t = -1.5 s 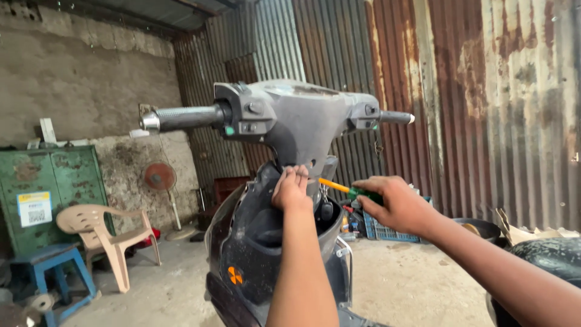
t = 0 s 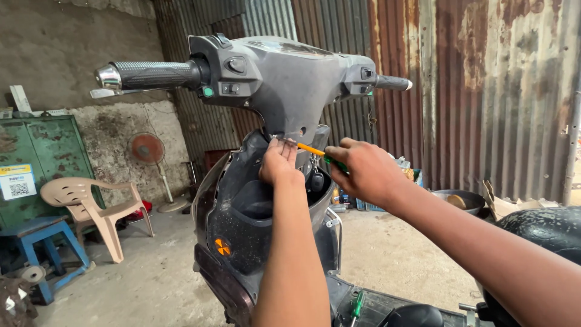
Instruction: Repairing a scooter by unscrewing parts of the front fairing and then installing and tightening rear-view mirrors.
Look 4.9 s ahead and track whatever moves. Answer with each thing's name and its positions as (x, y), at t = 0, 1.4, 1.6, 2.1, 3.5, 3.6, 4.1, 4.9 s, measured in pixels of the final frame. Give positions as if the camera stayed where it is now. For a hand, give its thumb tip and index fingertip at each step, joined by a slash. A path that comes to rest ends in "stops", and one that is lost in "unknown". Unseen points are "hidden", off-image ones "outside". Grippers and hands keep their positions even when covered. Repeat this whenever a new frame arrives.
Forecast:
green-handled screwdriver with orange shaft: (325, 156) (315, 149) (318, 152) (311, 138) (315, 139) (310, 138) (319, 119) (369, 183)
left hand: (279, 143)/(281, 138) (289, 129)/(296, 132) (290, 133)/(297, 132) (289, 127)/(294, 129) (292, 131)/(294, 130) (290, 130)/(293, 129) (296, 127)/(306, 134) (253, 170)/(235, 156)
right hand: (332, 170)/(327, 152) (343, 174)/(330, 149) (338, 161)/(343, 161) (342, 171)/(347, 162) (337, 149)/(339, 140) (336, 152)/(330, 136) (333, 108)/(338, 108) (333, 120)/(337, 139)

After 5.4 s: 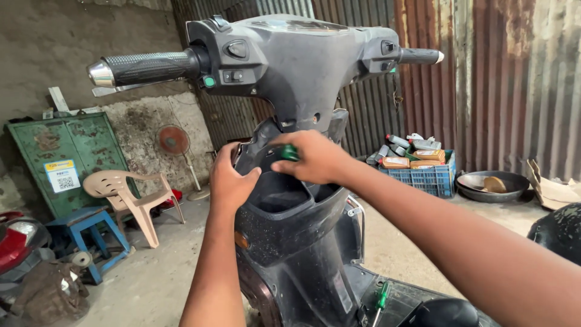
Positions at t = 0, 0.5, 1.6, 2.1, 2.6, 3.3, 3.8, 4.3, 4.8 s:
green-handled screwdriver with orange shaft: (283, 153) (259, 140) (337, 140) hidden hidden (432, 152) (401, 192) (377, 223) (378, 227)
left hand: (258, 166)/(240, 144) (259, 169)/(240, 145) (261, 163)/(235, 145) outside/(344, 326) outside/(361, 324) (363, 290)/(364, 287) (365, 260)/(367, 262) (359, 263)/(359, 265) (370, 290)/(372, 291)
right hand: (274, 164)/(276, 143) (244, 154)/(260, 150) (332, 166)/(333, 160) unknown

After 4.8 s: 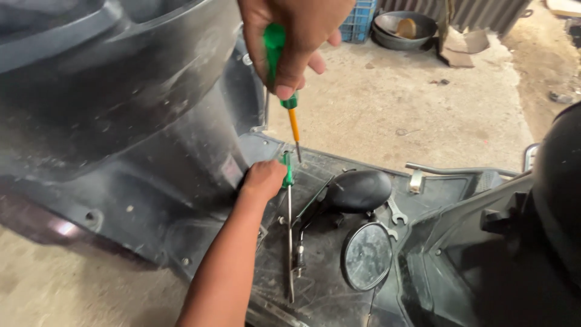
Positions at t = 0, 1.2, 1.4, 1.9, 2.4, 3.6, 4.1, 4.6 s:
green-handled screwdriver with orange shaft: (289, 98) (297, 111) (308, 115) (305, 9) hidden hidden hidden hidden
long green-handled screwdriver with steel shaft: (290, 216) (267, 241) hidden hidden hidden hidden hidden hidden
left hand: (275, 176)/(276, 177) (280, 176)/(276, 168) (277, 175)/(276, 178) (279, 179)/(278, 177) outside outside outside outside
right hand: (442, 185)/(467, 170) (382, 294)/(405, 270) (231, 313)/(290, 267) (295, 16)/(309, 16) unknown

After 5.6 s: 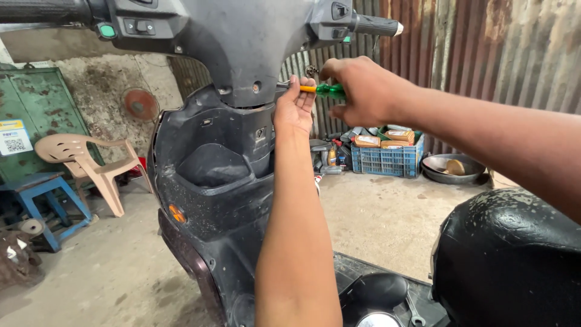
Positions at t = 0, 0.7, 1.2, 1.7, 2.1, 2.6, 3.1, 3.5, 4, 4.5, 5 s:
green-handled screwdriver with orange shaft: (320, 89) (324, 96) (324, 91) (320, 86) (321, 86) (327, 86) (319, 74) (320, 80) (333, 74) (321, 140) (321, 274)
left hand: (293, 78)/(298, 77) (293, 76)/(296, 74) (297, 78)/(301, 77) (295, 77)/(300, 76) (299, 78)/(303, 75) (300, 77)/(304, 77) (294, 72)/(299, 71) (296, 73)/(301, 75) (308, 75)/(317, 85) (316, 180)/(320, 184) (320, 267)/(325, 269)
right hand: (337, 105)/(330, 83) (345, 118)/(363, 93) (346, 112)/(355, 88) (353, 103)/(341, 76) (347, 98)/(340, 75) (355, 96)/(345, 78) (338, 69)/(359, 75) (336, 89)/(351, 81) (347, 68)/(350, 68) (313, 128)/(329, 136) (313, 291)/(325, 298)

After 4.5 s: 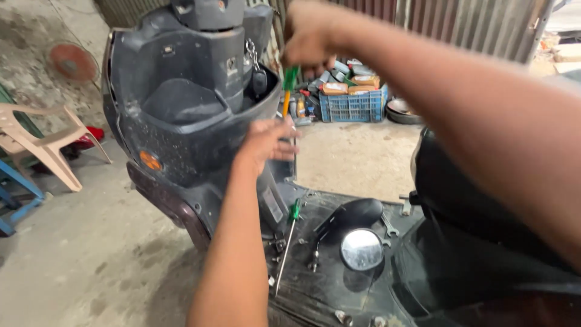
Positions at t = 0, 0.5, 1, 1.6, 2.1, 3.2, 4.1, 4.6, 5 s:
green-handled screwdriver with orange shaft: (290, 80) (298, 219) (289, 233) (278, 250) stops
black oval rear-view mirror: (358, 214) (358, 214) (358, 214) (346, 203) (342, 163) outside hidden hidden hidden
black oval rear-view mirror: (361, 249) (361, 249) (361, 249) (354, 247) (359, 216) outside hidden hidden outside
left hand: (289, 121)/(293, 127) (297, 213)/(302, 215) (320, 226)/(315, 223) (332, 225)/(331, 222) (317, 200)/(317, 200) outside outside outside outside
right hand: (284, 60)/(301, 69) (293, 232)/(306, 236) (353, 214)/(373, 199) (360, 190)/(374, 187) (359, 187)/(374, 195) outside outside outside outside

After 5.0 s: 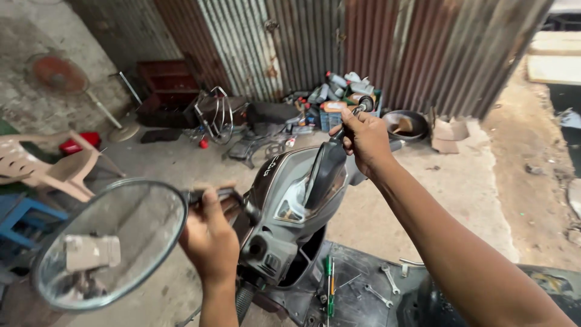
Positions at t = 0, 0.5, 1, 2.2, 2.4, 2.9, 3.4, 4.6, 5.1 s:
black oval rear-view mirror: (111, 243) (128, 298) (179, 315) (150, 215) (156, 188) (271, 144) (334, 211) (320, 222) (181, 159)
black oval rear-view mirror: (326, 173) (310, 179) (318, 208) outside outside (325, 326) outside outside outside
scooter handlebar with grey cover: (295, 202) (295, 202) (295, 202) (295, 202) (295, 202) (295, 202) (295, 202) (270, 193) (305, 199)
left hand: (212, 192)/(215, 189) (207, 239)/(209, 237) (230, 239)/(231, 237) (237, 214)/(243, 217) (231, 210)/(235, 211) (258, 188)/(271, 204) (271, 226)/(277, 208) (272, 227)/(254, 222) (235, 180)/(257, 200)
right hand: (346, 108)/(345, 122) (324, 116)/(324, 127) (345, 141)/(342, 156) (409, 261)/(397, 271) (407, 264)/(398, 277) (385, 268)/(375, 280) (386, 276)/(375, 288) (395, 288)/(386, 302) (400, 302)/(389, 312)

